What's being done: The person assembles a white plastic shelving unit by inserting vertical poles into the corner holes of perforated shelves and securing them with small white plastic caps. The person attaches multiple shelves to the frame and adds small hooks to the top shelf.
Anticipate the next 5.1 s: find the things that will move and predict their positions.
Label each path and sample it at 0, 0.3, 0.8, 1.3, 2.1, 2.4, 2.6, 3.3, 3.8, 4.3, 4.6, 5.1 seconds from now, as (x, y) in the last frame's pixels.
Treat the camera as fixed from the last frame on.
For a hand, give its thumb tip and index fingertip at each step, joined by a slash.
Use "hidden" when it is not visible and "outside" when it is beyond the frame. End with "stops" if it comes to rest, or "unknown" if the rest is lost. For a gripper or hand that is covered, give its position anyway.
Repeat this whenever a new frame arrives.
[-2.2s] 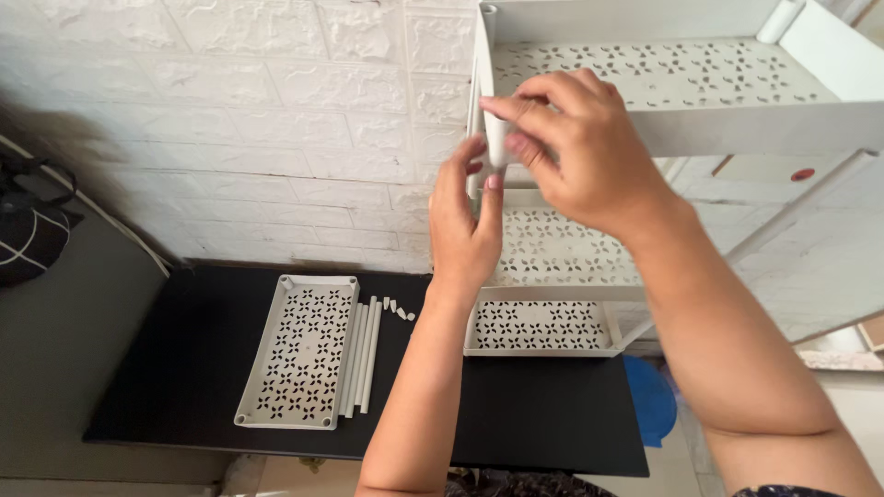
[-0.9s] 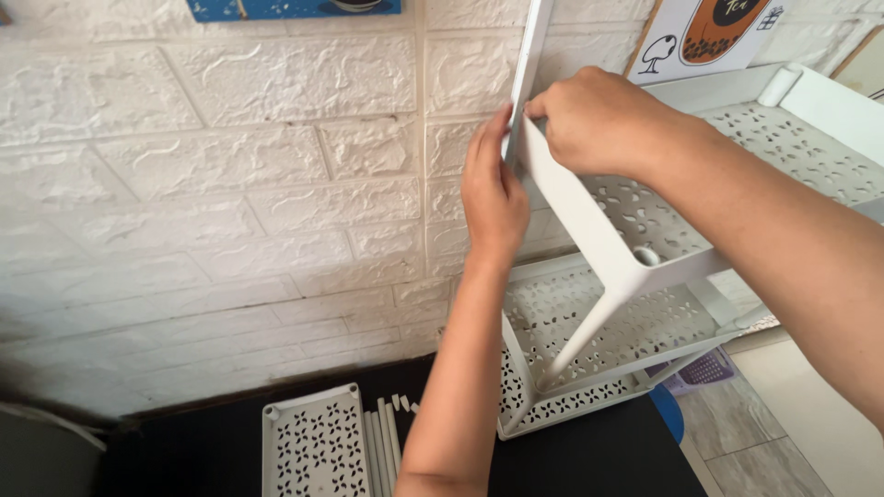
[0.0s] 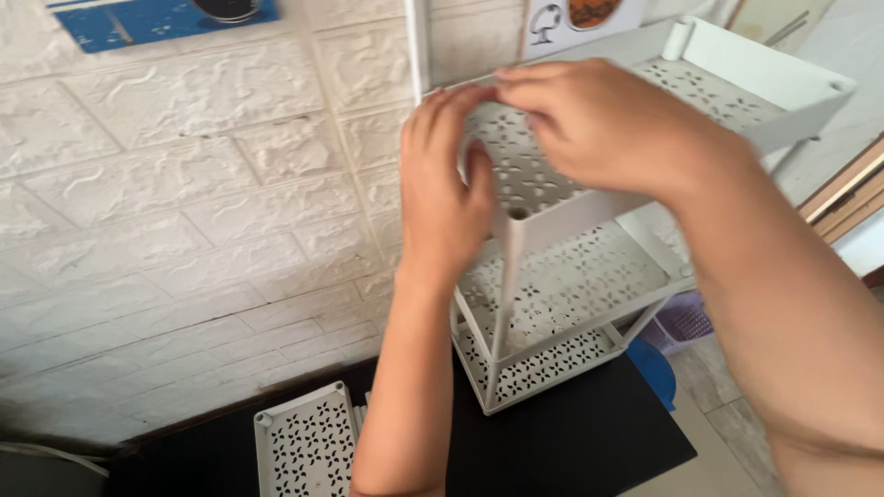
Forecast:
white plastic shelving unit: (573, 283) (717, 253) (759, 239) (693, 252) (777, 218) (786, 209) (773, 210) (831, 190) (709, 234) (678, 249) stops
white perforated shelf tray: (635, 117) (693, 94) (718, 101) (701, 109) (726, 92) (740, 85) (726, 89) (797, 72) (630, 125) (598, 141) (611, 136) (629, 131)
left hand: (470, 148)/(482, 89) (688, 183)/(731, 124) (859, 124)/outside (804, 137)/(842, 82) (809, 124)/(840, 84) (830, 129)/(848, 94) (830, 130)/(842, 99) outside (743, 42)/(734, 23) (708, 61)/(677, 41) (717, 53)/(689, 20) (722, 64)/(695, 25)
right hand: (542, 117)/(504, 96) (788, 116)/(739, 90) (794, 159)/(788, 144) (758, 165)/(741, 165) (867, 111)/(857, 84) (873, 102)/(857, 85) (856, 107)/(844, 90) outside/(881, 64) (681, 90)/(677, 66) (652, 95)/(646, 80) stops

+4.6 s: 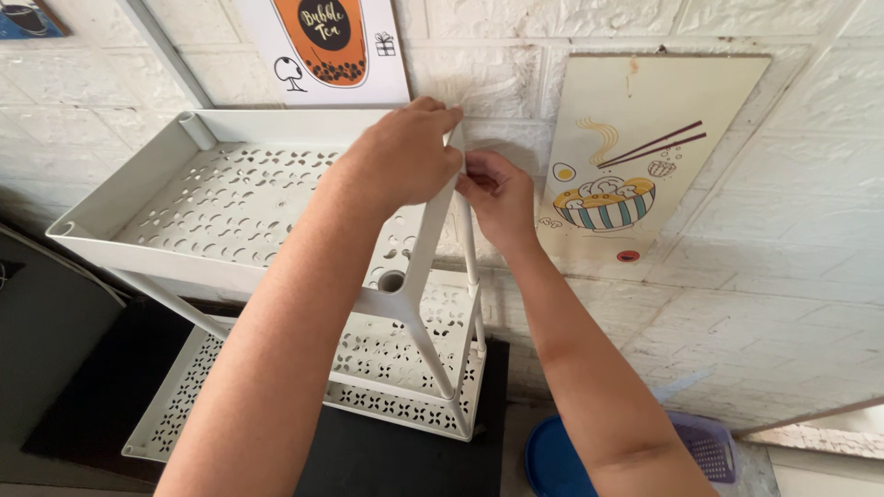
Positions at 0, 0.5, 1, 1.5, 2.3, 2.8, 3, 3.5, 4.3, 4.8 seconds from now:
white plastic shelving unit: (387, 345) (390, 345) (435, 354) (440, 379) (351, 409) (363, 421) (364, 415) (345, 404) (409, 328) (443, 315)
white perforated shelf tray: (269, 204) (276, 206) (272, 227) (296, 253) (290, 274) (283, 277) (269, 277) (286, 272) (382, 178) (430, 160)
left hand: (449, 155)/(455, 109) (448, 169)/(458, 115) (437, 236)/(418, 152) (407, 340)/(409, 261) (442, 303)/(442, 237) (454, 292)/(441, 245) (454, 302)/(440, 235) (190, 382)/(187, 315) (279, 276)/(279, 247) (245, 312)/(219, 276)
right hand: (457, 179)/(458, 163) (460, 181)/(463, 162) (465, 207)/(470, 190) (475, 262)/(478, 236) (461, 277)/(468, 243) (494, 263)/(458, 231) (492, 268)/(472, 223) (398, 441)/(389, 423) (465, 365)/(465, 342) (458, 369)/(479, 356)

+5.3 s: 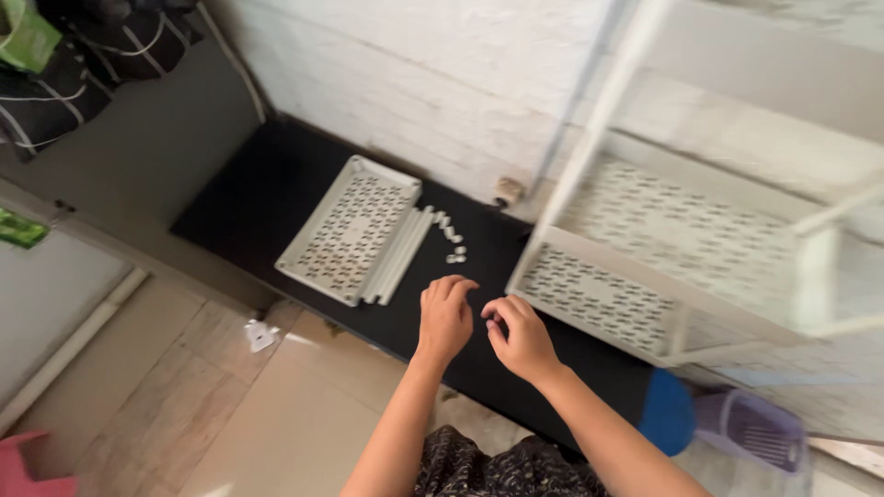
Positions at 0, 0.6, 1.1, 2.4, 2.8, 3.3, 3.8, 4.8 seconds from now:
white plastic shelving unit: (677, 242) (677, 242) (677, 242) (699, 217) (696, 217) (687, 228) (677, 227) (679, 228)
white perforated shelf tray: (787, 55) hidden hidden outside outside outside outside hidden
white plastic pole: (406, 258) (412, 253) (428, 256) outside outside outside outside hidden
left hand: (462, 303)/(473, 285) (394, 322)/(394, 296) (404, 308)/(406, 287) (703, 35)/outside (708, 50)/outside (721, 55)/outside (717, 63)/outside (382, 280)/(381, 270)
right hand: (490, 323)/(487, 314) (398, 287)/(397, 275) (414, 287)/(436, 269) outside outside outside outside (421, 273)/(427, 268)

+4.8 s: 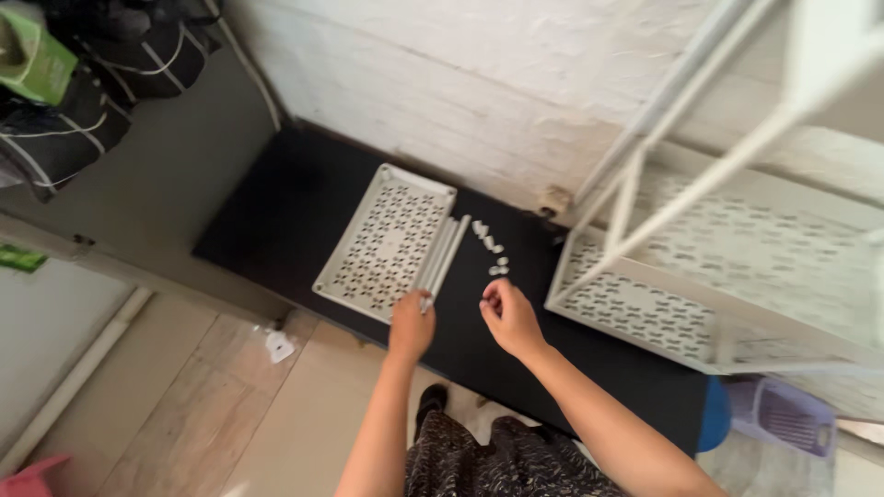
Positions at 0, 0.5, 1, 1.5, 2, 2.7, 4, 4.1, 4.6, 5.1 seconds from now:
white plastic shelving unit: (753, 248) (753, 248) (753, 248) (753, 248) (753, 248) (732, 230) (797, 237) (806, 243) (840, 249) (798, 250)
white plastic pole: (447, 260) (451, 268) (459, 268) (637, 253) outside outside outside hidden hidden outside
left hand: (431, 302)/(429, 292) (430, 341)/(433, 325) (424, 316)/(433, 305) (571, 290)/(584, 283) outside outside outside outside outside (883, 340)/outside
right hand: (481, 300)/(487, 294) (439, 299)/(434, 283) (445, 295)/(460, 282) (570, 307)/(581, 293) outside unknown

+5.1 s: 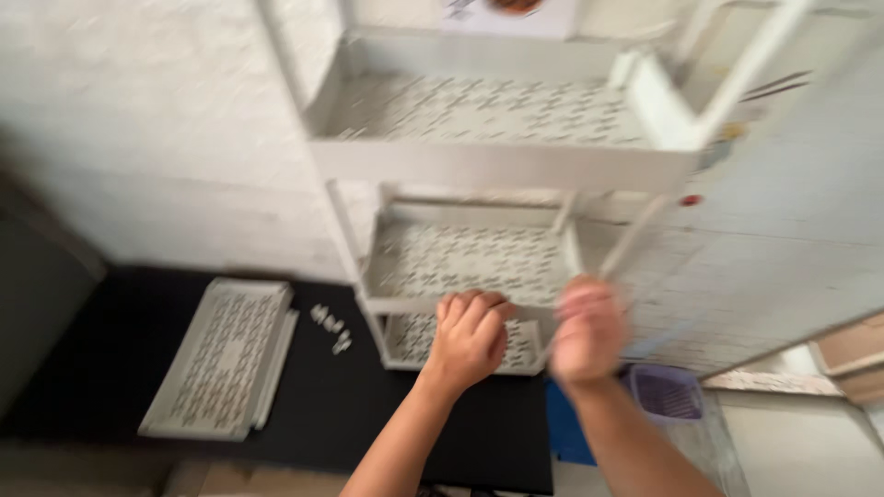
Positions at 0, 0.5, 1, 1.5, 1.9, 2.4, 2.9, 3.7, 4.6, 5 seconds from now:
white plastic shelving unit: (470, 260) (470, 260) (470, 260) (470, 260) (470, 260) (470, 260) (462, 285) (419, 334) (455, 354) (470, 345)
white plastic pole: (276, 370) (276, 370) (278, 374) (289, 366) (306, 358) (372, 240) (360, 286) (451, 391) (629, 320) (580, 408)
left hand: (498, 322)/(511, 305) (316, 414)/(312, 401) (283, 412)/(276, 403) (292, 418)/(284, 410) (322, 401)/(322, 384) (370, 306)/(365, 270) (337, 299)/(327, 265) (339, 319)/(342, 311) (470, 437)/(460, 417) (440, 395)/(455, 367)
right hand: (589, 304)/(573, 309) (331, 395)/(339, 398) (283, 428)/(290, 429) (293, 427)/(300, 430) (288, 388)/(294, 386) (348, 279)/(367, 262) (342, 318)/(350, 297) (416, 409)/(428, 381) (591, 361)/(598, 340) (517, 436)/(539, 417)

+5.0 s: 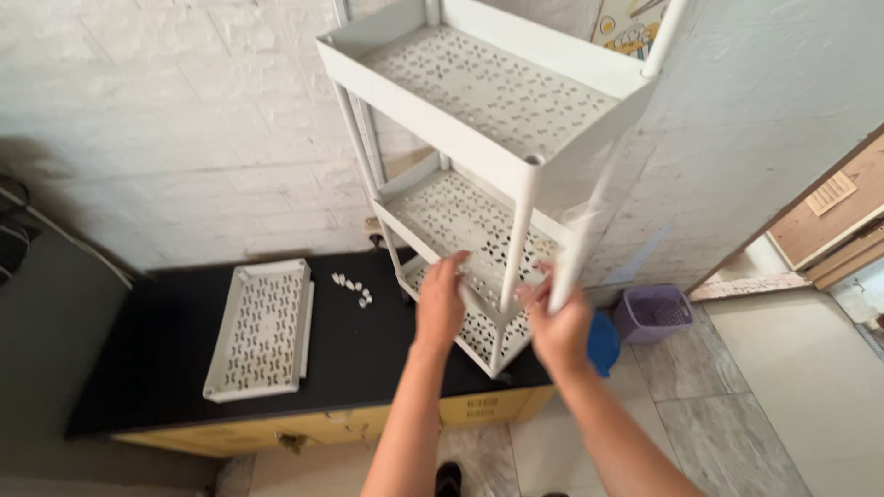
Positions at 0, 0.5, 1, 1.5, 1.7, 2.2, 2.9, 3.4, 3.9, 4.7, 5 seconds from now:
white plastic shelving unit: (477, 228) (468, 199) (474, 178) (473, 166) (467, 160) (405, 91) (389, 103) (390, 103) (424, 108) (417, 104) (411, 108)
white perforated shelf tray: (483, 90) (483, 90) (483, 90) (483, 90) (483, 90) (483, 90) (516, 44) (507, 29) (494, 27) (466, 4) outside
white plastic pole: (572, 260) (563, 228) (603, 170) (617, 158) (652, 166) outside outside outside outside outside outside
left hand: (457, 284)/(467, 255) (456, 256)/(451, 241) (488, 228)/(483, 219) (487, 218)/(484, 203) (477, 213)/(474, 192) (370, 95)/(326, 68) (383, 81)/(339, 50) (381, 75)/(338, 33) (384, 89)/(349, 51) (380, 85)/(336, 29) (377, 123)/(339, 90)
right hand: (525, 289)/(541, 271) (528, 254)/(539, 240) (569, 196)/(576, 180) (571, 183)/(593, 166) (599, 175)/(606, 171) (419, 3)/outside outside outside outside outside (432, 49)/(435, 38)

